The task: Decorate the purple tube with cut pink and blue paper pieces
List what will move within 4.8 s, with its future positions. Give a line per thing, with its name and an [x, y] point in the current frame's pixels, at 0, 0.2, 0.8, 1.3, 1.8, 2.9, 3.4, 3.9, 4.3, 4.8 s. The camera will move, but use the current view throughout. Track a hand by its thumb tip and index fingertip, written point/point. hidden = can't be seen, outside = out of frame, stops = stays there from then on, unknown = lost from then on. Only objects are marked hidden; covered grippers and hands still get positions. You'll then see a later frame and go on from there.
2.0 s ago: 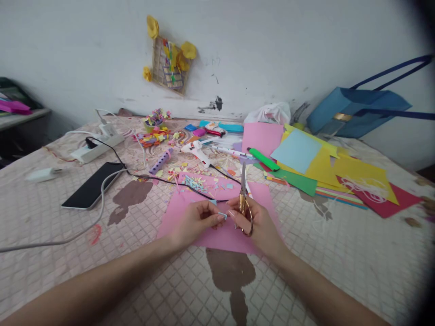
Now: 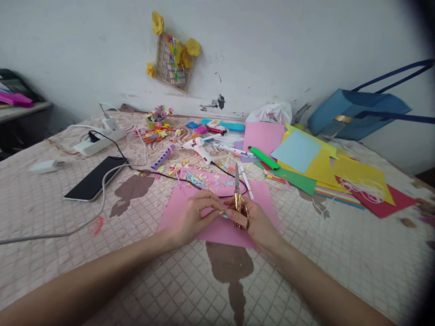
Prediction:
left hand: [222, 210]/[227, 215] [221, 211]/[224, 215] [218, 201]/[220, 207] [217, 203]/[218, 204] [217, 200]/[223, 203] [224, 210]/[221, 216] [225, 212]/[221, 216] [224, 217]/[224, 215] [224, 216]/[222, 220] [222, 217]/[217, 221]

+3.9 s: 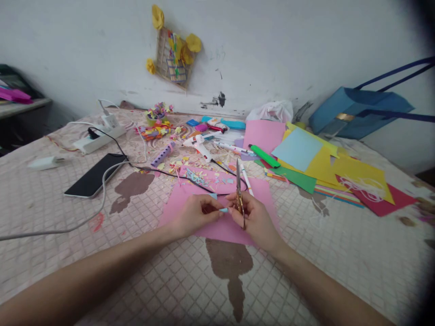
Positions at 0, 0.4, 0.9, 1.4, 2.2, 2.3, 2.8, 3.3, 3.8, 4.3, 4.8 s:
left hand: [224, 214]/[224, 212] [223, 213]/[222, 217] [222, 214]/[217, 219] stops

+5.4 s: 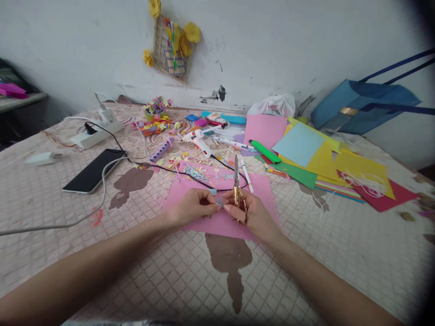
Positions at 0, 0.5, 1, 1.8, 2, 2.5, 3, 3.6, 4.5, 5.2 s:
left hand: [222, 209]/[214, 210] [223, 211]/[215, 211] [224, 208]/[220, 209] [226, 203]/[219, 211] [225, 211]/[216, 213] [223, 209]/[215, 212] [227, 214]/[219, 217] [207, 203]/[202, 203] [219, 206]/[217, 201] [221, 204]/[221, 202]
right hand: [226, 207]/[225, 199] [225, 210]/[223, 201] [226, 210]/[224, 201] [226, 207]/[226, 198] [226, 207]/[224, 199] [225, 207]/[224, 199] [225, 209]/[224, 201] [231, 199]/[231, 194] [229, 199]/[229, 195] [229, 204]/[228, 195]

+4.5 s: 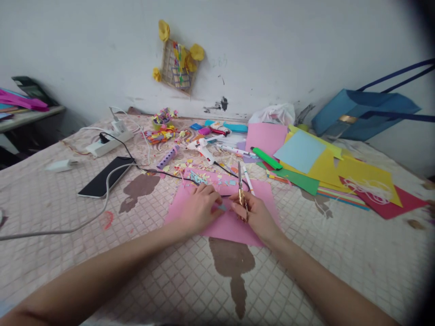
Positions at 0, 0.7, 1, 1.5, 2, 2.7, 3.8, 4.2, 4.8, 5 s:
left hand: [222, 211]/[220, 206] [224, 209]/[224, 206] [222, 211]/[229, 210] [228, 211]/[225, 210] [228, 209]/[225, 205] [228, 210]/[223, 214] stops

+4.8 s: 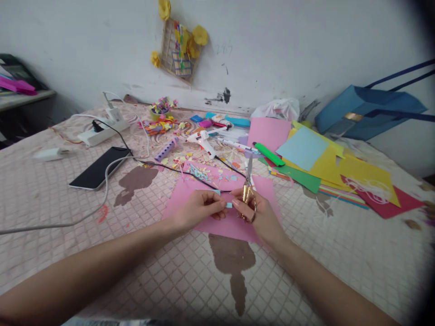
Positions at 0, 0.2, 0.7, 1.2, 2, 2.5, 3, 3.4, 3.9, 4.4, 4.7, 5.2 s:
gold-handled scissors: [247, 187] [244, 189] [245, 188] [244, 189] [245, 189] [246, 188] [242, 192] [247, 190] [248, 189] [231, 208] stops
small light blue paper piece: [229, 206] [227, 204] [228, 206] [228, 205] [229, 206] [228, 204] [226, 197] [228, 207] [223, 191] [216, 179] stops
left hand: [230, 204]/[228, 211] [230, 205]/[225, 210] [230, 204]/[223, 212] [232, 209]/[224, 214] [232, 206]/[225, 213] [231, 205]/[224, 211] [226, 197]/[222, 201] [227, 195]/[225, 208] [224, 192]/[219, 197] [215, 181]/[215, 187] stops
right hand: [235, 200]/[234, 196] [231, 205]/[231, 197] [233, 203]/[232, 196] [233, 206]/[231, 197] [233, 203]/[232, 196] [234, 201]/[233, 195] [235, 200]/[232, 205] [233, 203]/[234, 198] [237, 197]/[237, 203] [226, 213]/[230, 224] stops

